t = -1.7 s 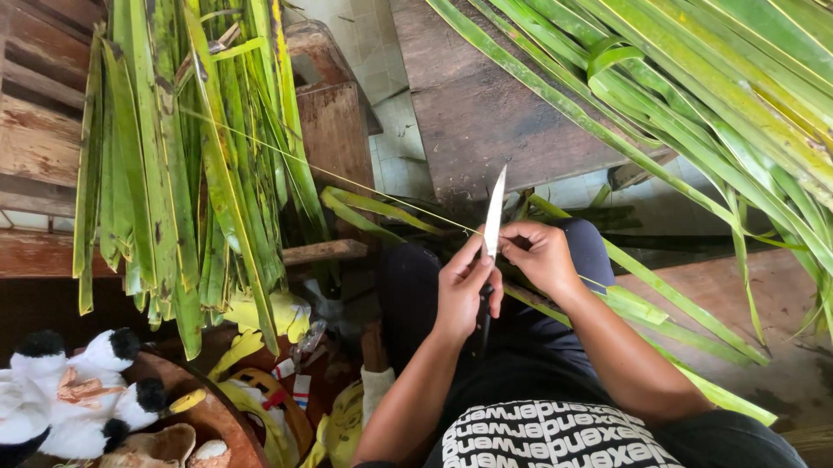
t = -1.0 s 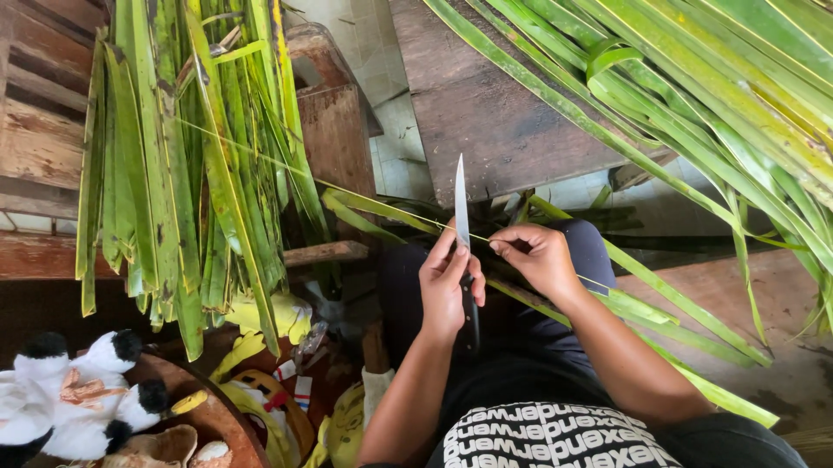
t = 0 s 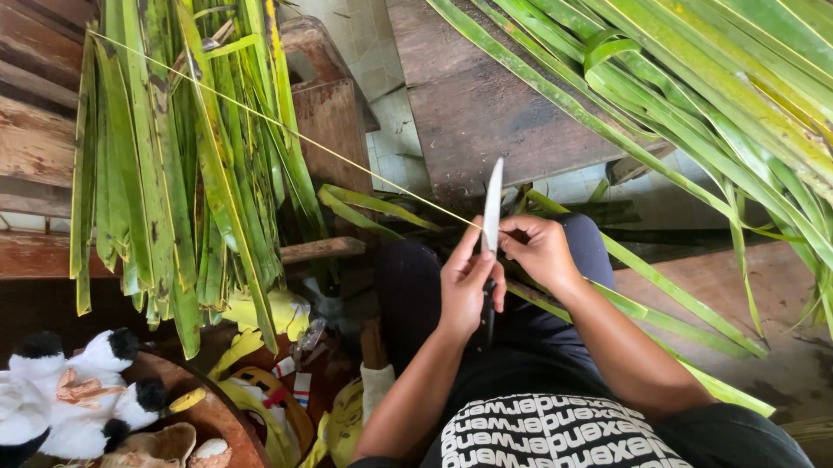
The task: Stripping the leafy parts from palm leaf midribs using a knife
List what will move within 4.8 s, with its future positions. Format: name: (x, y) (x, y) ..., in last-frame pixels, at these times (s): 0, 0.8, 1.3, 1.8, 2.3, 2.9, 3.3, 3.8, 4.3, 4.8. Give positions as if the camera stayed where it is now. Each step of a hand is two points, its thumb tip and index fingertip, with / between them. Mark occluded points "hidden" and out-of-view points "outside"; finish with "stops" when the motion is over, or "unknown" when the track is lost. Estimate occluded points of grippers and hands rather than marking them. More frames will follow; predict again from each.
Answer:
black-handled knife: (489, 254) (482, 254) (477, 253) (481, 254) (463, 249) (468, 248) (464, 252) (480, 255) (458, 247) (456, 251)
thin palm leaf midrib: (371, 173) (373, 184) (376, 192) (369, 197) (370, 198) (369, 197) (365, 204) (363, 194) (362, 199) (360, 158)
left hand: (490, 254)/(477, 218) (481, 252)/(473, 219) (476, 253)/(467, 220) (481, 256)/(473, 223) (462, 246)/(454, 217) (465, 248)/(457, 220) (464, 253)/(441, 220) (478, 255)/(471, 225) (456, 246)/(447, 223) (456, 254)/(426, 230)

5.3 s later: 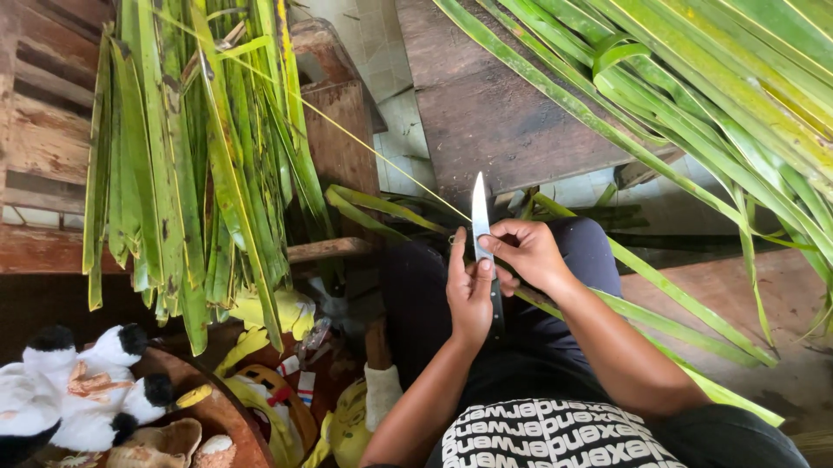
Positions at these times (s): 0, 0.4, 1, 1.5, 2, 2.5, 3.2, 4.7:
black-handled knife: (484, 254) (492, 252) (488, 254) (491, 250) (469, 248) (472, 243) (469, 246) (476, 249)
thin palm leaf midrib: (364, 146) (369, 144) (361, 150) (366, 136) (352, 142) (346, 172) (342, 183) (336, 190)
left hand: (486, 263)/(461, 234) (448, 240)/(460, 262) (482, 236)/(477, 225) (490, 261)/(485, 241) (469, 257)/(474, 235) (469, 252)/(464, 218) (467, 248)/(462, 216) (475, 251)/(468, 222)
right hand: (481, 252)/(481, 252) (491, 240)/(494, 242) (489, 246)/(492, 246) (490, 241)/(493, 241) (492, 235)/(485, 232) (492, 245)/(487, 242) (493, 245)/(486, 241) (497, 241)/(492, 237)

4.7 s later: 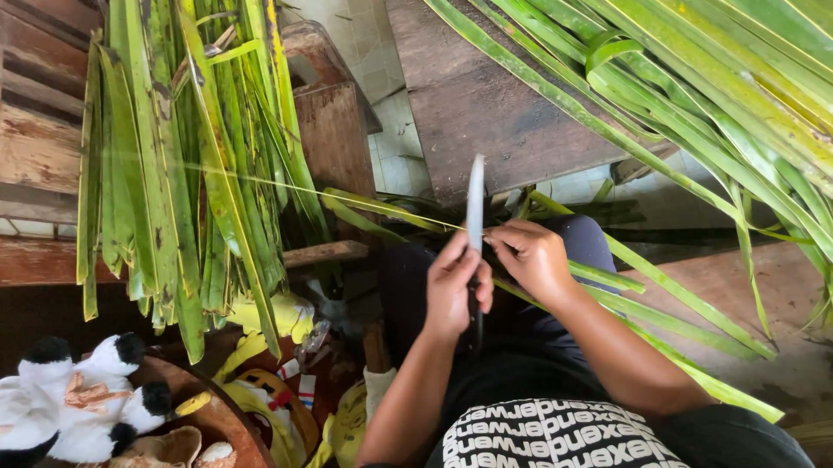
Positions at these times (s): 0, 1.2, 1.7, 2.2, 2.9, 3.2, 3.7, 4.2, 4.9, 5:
black-handled knife: (474, 250) (465, 244) (473, 247) (483, 254) (455, 242) (437, 238) (478, 254) (483, 257) (457, 241) (473, 248)
thin palm leaf midrib: (332, 192) (328, 154) (321, 151) (319, 144) (307, 159) (309, 171) (329, 124) (333, 129) (317, 151) (315, 145)
left hand: (473, 251)/(465, 223) (464, 246)/(454, 213) (473, 250)/(462, 213) (484, 257)/(480, 222) (457, 244)/(447, 210) (436, 238)/(419, 209) (477, 257)/(469, 220) (483, 261)/(476, 227) (458, 242)/(449, 212) (474, 249)/(465, 217)
right hand: (494, 241)/(489, 237) (493, 245)/(488, 243) (494, 241)/(490, 244) (498, 241)/(491, 245) (490, 263)/(482, 240) (485, 273)/(488, 239) (492, 239)/(491, 238) stops

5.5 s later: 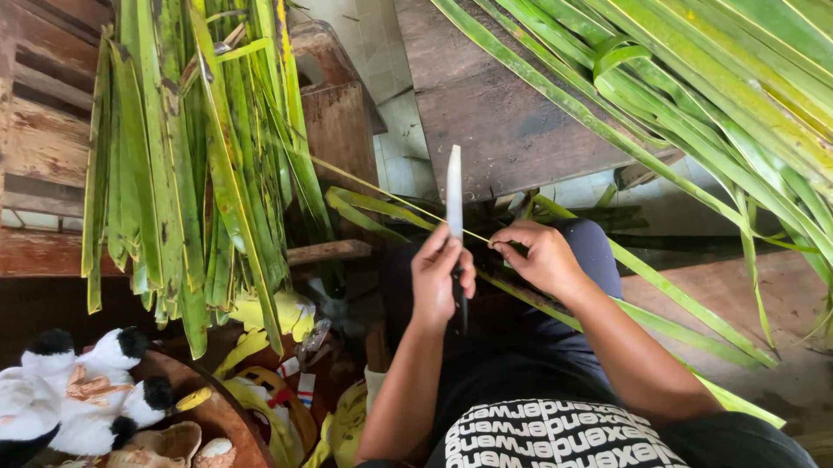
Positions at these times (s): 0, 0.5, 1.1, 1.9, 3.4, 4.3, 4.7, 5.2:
black-handled knife: (456, 241) (482, 252) (455, 242) (477, 255) (466, 254) (469, 255) (485, 259) (497, 268)
thin palm leaf midrib: (323, 164) (313, 191) (311, 177) (315, 159) (296, 163) (311, 167) (313, 172) (316, 142)
left hand: (455, 242)/(446, 217) (482, 253)/(474, 220) (453, 242)/(442, 213) (478, 254)/(466, 214) (468, 253)/(451, 215) (470, 253)/(454, 218) (487, 260)/(472, 223) (498, 272)/(490, 228)

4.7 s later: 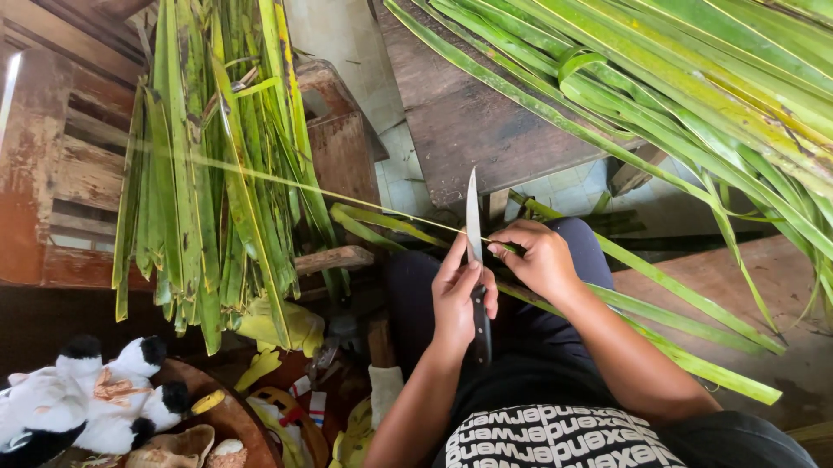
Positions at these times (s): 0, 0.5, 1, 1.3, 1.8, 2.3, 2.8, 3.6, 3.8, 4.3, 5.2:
black-handled knife: (475, 263) (486, 271) (462, 264) (483, 274) (455, 261) (457, 264) (462, 265) (458, 264) (461, 266) (449, 262) (454, 259)
thin palm leaf midrib: (312, 189) (316, 163) (316, 160) (322, 152) (314, 168) (318, 164) (319, 167) (329, 166) (340, 176) (344, 190) (371, 196)
left hand: (477, 263)/(461, 229) (487, 274)/(478, 233) (463, 263)/(455, 228) (483, 277)/(478, 235) (453, 262)/(444, 224) (456, 264)/(447, 229) (461, 268)/(452, 232) (458, 264)/(445, 229) (461, 267)/(449, 233) (450, 263)/(437, 230) (454, 261)/(440, 228)
right hand: (493, 250)/(491, 244) (495, 252)/(490, 247) (490, 255)/(484, 253) (494, 254)/(489, 250) (489, 256)/(483, 251) (489, 257)/(480, 255) (484, 256)/(477, 251) (483, 255)/(475, 250) (482, 256)/(476, 254) (482, 256)/(477, 253) (487, 256)/(482, 250)

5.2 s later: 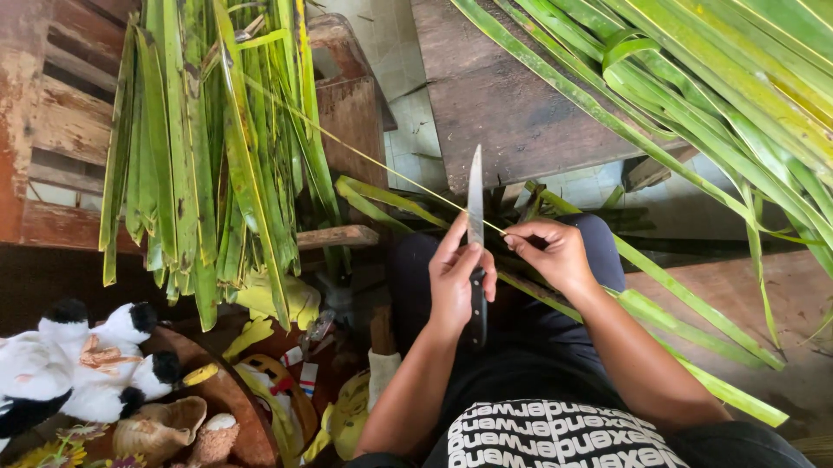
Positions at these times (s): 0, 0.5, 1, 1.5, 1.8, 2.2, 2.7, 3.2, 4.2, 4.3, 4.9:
black-handled knife: (476, 244) (489, 250) (498, 256) (476, 243) (498, 255) (500, 256) (501, 255) (497, 254) (470, 246) stops
thin palm leaf midrib: (391, 170) (409, 177) (429, 189) (442, 202) (456, 205) (469, 211) (482, 219) (502, 230) (531, 247) (534, 247) (550, 256)
left hand: (477, 246)/(464, 210) (490, 252)/(478, 215) (498, 258)/(489, 221) (477, 245)/(467, 209) (499, 256)/(490, 219) (500, 257)/(492, 220) (500, 257)/(493, 222) (497, 255)/(489, 219) (471, 246)/(460, 211) (475, 247)/(465, 212) (470, 243)/(460, 210)

